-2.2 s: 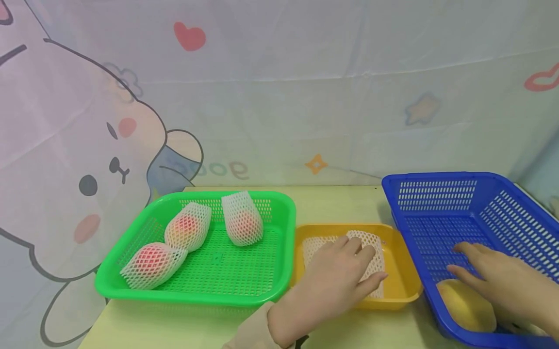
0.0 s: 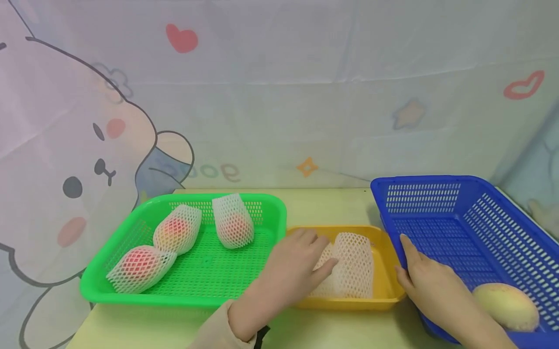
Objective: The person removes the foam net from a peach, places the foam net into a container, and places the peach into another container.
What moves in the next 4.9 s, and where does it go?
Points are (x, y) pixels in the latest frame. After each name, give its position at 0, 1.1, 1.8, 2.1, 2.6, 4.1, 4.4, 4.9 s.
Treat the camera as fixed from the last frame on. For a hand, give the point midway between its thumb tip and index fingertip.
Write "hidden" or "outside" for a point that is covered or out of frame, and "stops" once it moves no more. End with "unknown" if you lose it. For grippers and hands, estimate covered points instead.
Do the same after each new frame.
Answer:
white foam net sleeve: (232, 220) (232, 220) (232, 220) (232, 220) (232, 220) (238, 228) (240, 231) (240, 234)
left hand: (325, 250) (281, 264) (257, 253) (252, 237) (249, 211) (244, 205) (245, 210) (246, 216)

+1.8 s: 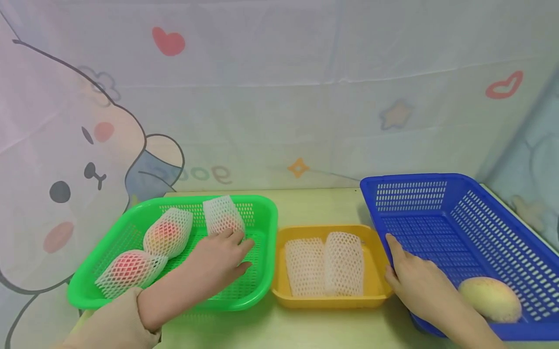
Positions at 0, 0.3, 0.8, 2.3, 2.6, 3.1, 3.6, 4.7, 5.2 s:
white foam net sleeve: (224, 219) (224, 219) (224, 219) (228, 230) (229, 232) (230, 235) (230, 237) (230, 231) (234, 224)
left hand: (248, 254) (243, 238) (240, 213) (235, 207) (237, 211) (238, 217) (238, 218) (235, 210) (235, 204)

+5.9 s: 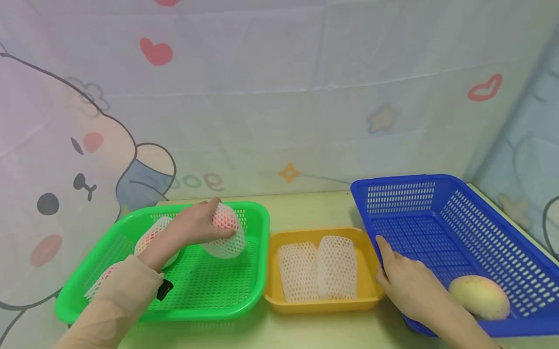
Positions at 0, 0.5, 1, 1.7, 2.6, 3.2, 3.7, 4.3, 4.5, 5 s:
orange-pink peach: (222, 225) (225, 224) (231, 226) (237, 230) (258, 255) (270, 261) (284, 263) (302, 268) (304, 267) (308, 265)
white foam net sleeve: (224, 232) (229, 231) (237, 235) (244, 240) (265, 266) (278, 271) (292, 272) (313, 277) (315, 275) (319, 275)
left hand: (228, 211) (229, 210) (235, 213) (243, 222) (265, 247) (275, 253) (288, 254) (304, 259) stops
right hand: (369, 247) (369, 247) (369, 246) (369, 246) (368, 248) (362, 251) (360, 256) (344, 267) stops

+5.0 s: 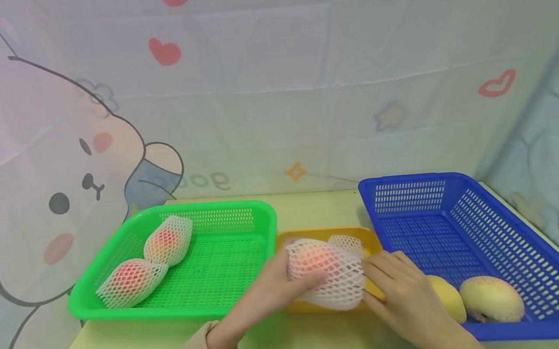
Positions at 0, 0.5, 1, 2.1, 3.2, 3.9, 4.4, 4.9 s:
orange-pink peach: (315, 265) (323, 270) (332, 276) (338, 278) (346, 272) (352, 270) (359, 266) (364, 264)
white foam net sleeve: (328, 274) (333, 281) (337, 287) (340, 288) (340, 281) (340, 278) (338, 274) (335, 270)
left hand: (315, 255) (324, 260) (329, 265) (329, 265) (315, 255) (315, 255) (311, 253) (308, 254)
right hand: (351, 270) (349, 274) (347, 278) (338, 277) (347, 269) (348, 266) (353, 261) (355, 259)

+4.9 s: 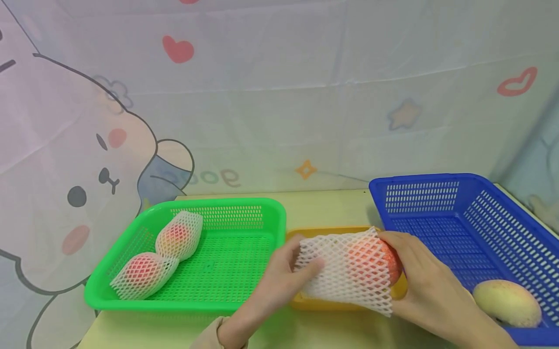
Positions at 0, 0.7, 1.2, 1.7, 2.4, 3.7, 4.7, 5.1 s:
orange-pink peach: (375, 264) (385, 256) (396, 252) (411, 242) (427, 243) (427, 252) (426, 254) (426, 259)
white foam net sleeve: (345, 269) (339, 263) (330, 260) (325, 257) (317, 240) (310, 248) (311, 253) (312, 253)
left hand: (318, 253) (312, 253) (309, 254) (310, 257) (308, 254) (306, 254) (324, 273) (324, 275)
right hand: (366, 259) (376, 251) (386, 249) (400, 242) (413, 241) (411, 246) (408, 247) (406, 254)

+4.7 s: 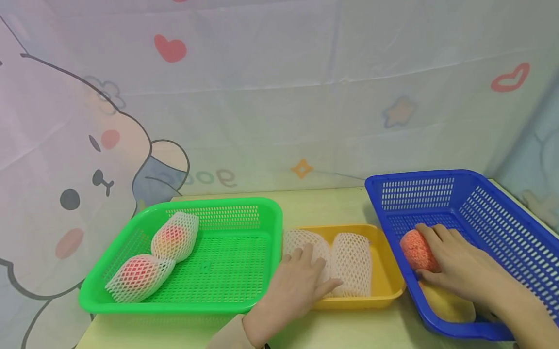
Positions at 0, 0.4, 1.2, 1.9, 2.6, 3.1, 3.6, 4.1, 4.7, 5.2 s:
left hand: (322, 272) (321, 273) (321, 282) (323, 273) (324, 269) (322, 268) (320, 265) (317, 264) (316, 263) (313, 257)
right hand: (404, 245) (402, 251) (402, 252) (402, 248) (400, 246) (399, 245) (392, 240) (385, 244) stops

